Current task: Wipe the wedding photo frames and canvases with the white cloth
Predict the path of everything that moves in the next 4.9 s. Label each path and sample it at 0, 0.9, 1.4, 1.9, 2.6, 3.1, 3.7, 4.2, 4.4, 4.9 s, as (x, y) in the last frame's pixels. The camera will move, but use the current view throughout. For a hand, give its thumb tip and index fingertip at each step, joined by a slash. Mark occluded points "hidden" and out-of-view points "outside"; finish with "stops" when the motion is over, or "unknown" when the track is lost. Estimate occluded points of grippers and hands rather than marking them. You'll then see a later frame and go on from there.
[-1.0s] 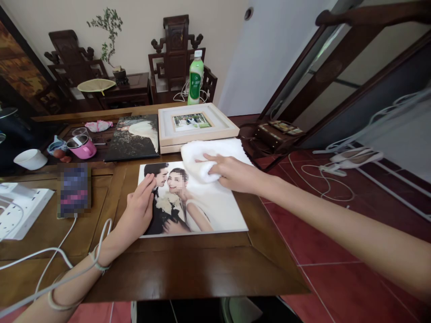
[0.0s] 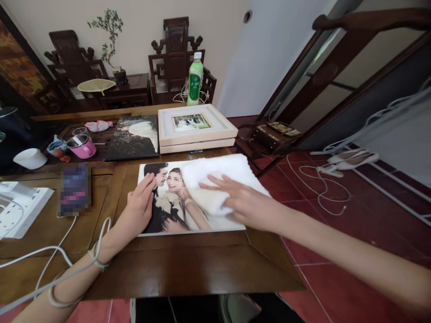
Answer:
white fluffy cloth: (224, 183) (235, 243) (207, 167) (218, 213) (205, 178) (207, 191) (208, 209) (195, 177) (198, 197) (202, 217)
right hand: (232, 206)/(218, 215) (223, 277)/(226, 289) (206, 184)/(193, 187) (202, 241)/(206, 247) (202, 198)/(190, 202) (199, 220)/(192, 222) (198, 239)/(196, 242) (191, 200)/(181, 201) (185, 226)/(186, 229) (189, 249)/(190, 252)

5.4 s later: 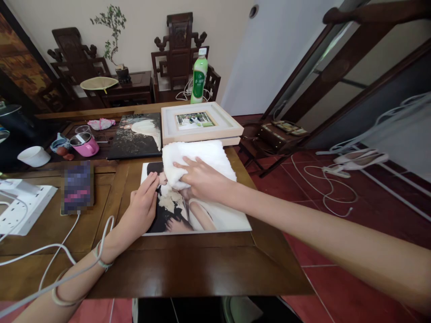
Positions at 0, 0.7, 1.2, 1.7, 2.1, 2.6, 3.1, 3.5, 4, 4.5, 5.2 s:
white fluffy cloth: (197, 164) (218, 231) (203, 173) (194, 226) (215, 187) (176, 165) (228, 162) (243, 201) (231, 188) (228, 164) (233, 199)
left hand: (155, 194)/(162, 177) (155, 194)/(163, 177) (156, 193)/(163, 178) (152, 186)/(154, 169) (163, 195)/(168, 184) (163, 194)/(168, 187) (161, 196)/(167, 185) (161, 194)/(166, 180) stops
right hand: (190, 187)/(183, 185) (197, 261)/(206, 272) (194, 194)/(185, 195) (178, 260)/(178, 257) (210, 210)/(194, 213) (174, 182)/(166, 188) (234, 173)/(218, 181) (240, 228)/(229, 236) (237, 214)/(222, 223) (235, 182)/(218, 188) (245, 223)/(234, 237)

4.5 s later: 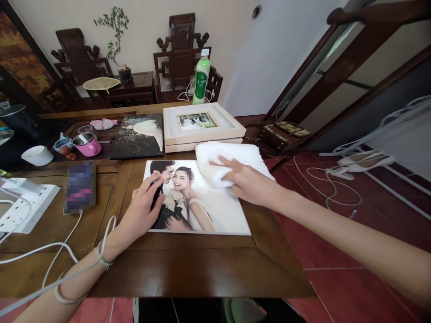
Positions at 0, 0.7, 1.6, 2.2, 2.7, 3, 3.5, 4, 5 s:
white fluffy cloth: (231, 165) (236, 200) (249, 231) (224, 164) (242, 202) (246, 234) (227, 167) (238, 207) (224, 172)
right hand: (237, 183)/(220, 189) (248, 224)/(237, 238) (253, 256)/(252, 275) (237, 180)/(223, 189) (248, 229)/(240, 244) (248, 262)/(228, 265) (237, 187)/(223, 196) (242, 234)/(233, 249) (224, 195)/(210, 199)

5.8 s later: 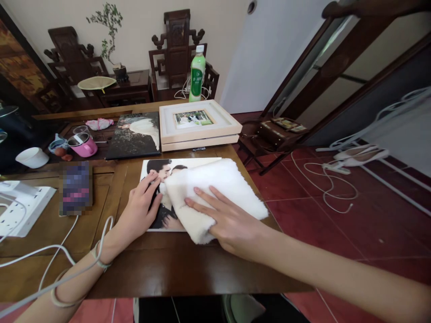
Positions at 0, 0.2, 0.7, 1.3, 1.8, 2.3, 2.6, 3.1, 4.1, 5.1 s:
white fluffy cloth: (212, 197) (208, 190) (212, 222) (207, 166) (208, 204) (211, 180) (203, 168) (207, 217) (214, 161) (225, 163)
right hand: (214, 228)/(206, 233) (211, 221)/(200, 223) (199, 250)/(203, 259) (200, 187)/(191, 188) (193, 232)/(195, 236) (202, 203)/(194, 205) (184, 190)/(182, 187) (205, 247)/(203, 255) (216, 174)/(203, 182) (234, 181)/(218, 189)

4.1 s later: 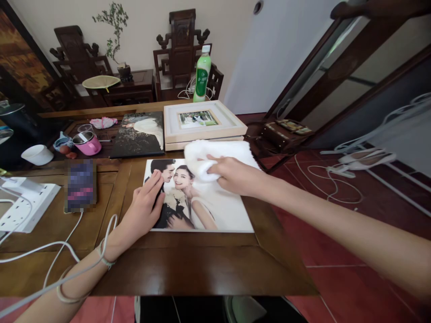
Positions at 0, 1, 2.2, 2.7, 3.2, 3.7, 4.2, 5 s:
white fluffy cloth: (220, 161) (231, 163) (234, 159) (253, 233) (229, 158) (245, 224) (227, 171) (227, 222)
right hand: (222, 175)/(208, 183) (240, 182)/(223, 189) (249, 179)/(234, 189) (261, 268)/(256, 286) (237, 176)/(223, 185) (245, 254)/(244, 274) (230, 194)/(216, 200) (220, 255)/(216, 262)

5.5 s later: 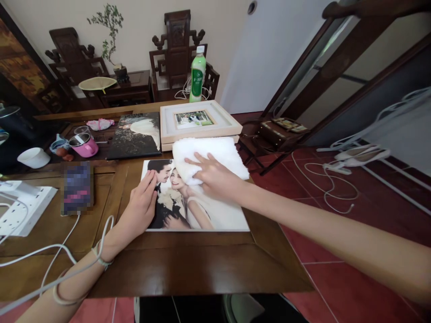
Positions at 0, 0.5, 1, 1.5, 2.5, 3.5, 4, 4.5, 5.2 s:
white fluffy cloth: (209, 161) (216, 231) (197, 164) (206, 221) (195, 168) (190, 180) (205, 214) (182, 167) (217, 162)
left hand: (156, 193)/(160, 174) (156, 192)/(161, 174) (156, 193)/(161, 175) (154, 194)/(161, 175) (156, 193)/(162, 175) (151, 187)/(155, 168) (153, 188)/(158, 173) (161, 194)/(168, 181) (160, 196)/(164, 177)
right hand: (207, 181)/(193, 184) (197, 268)/(199, 270) (192, 188)/(183, 189) (189, 252)/(195, 257) (191, 193)/(181, 193) (178, 207)/(176, 209) (209, 246)/(199, 253) (182, 187)/(163, 188) (220, 178)/(205, 185)

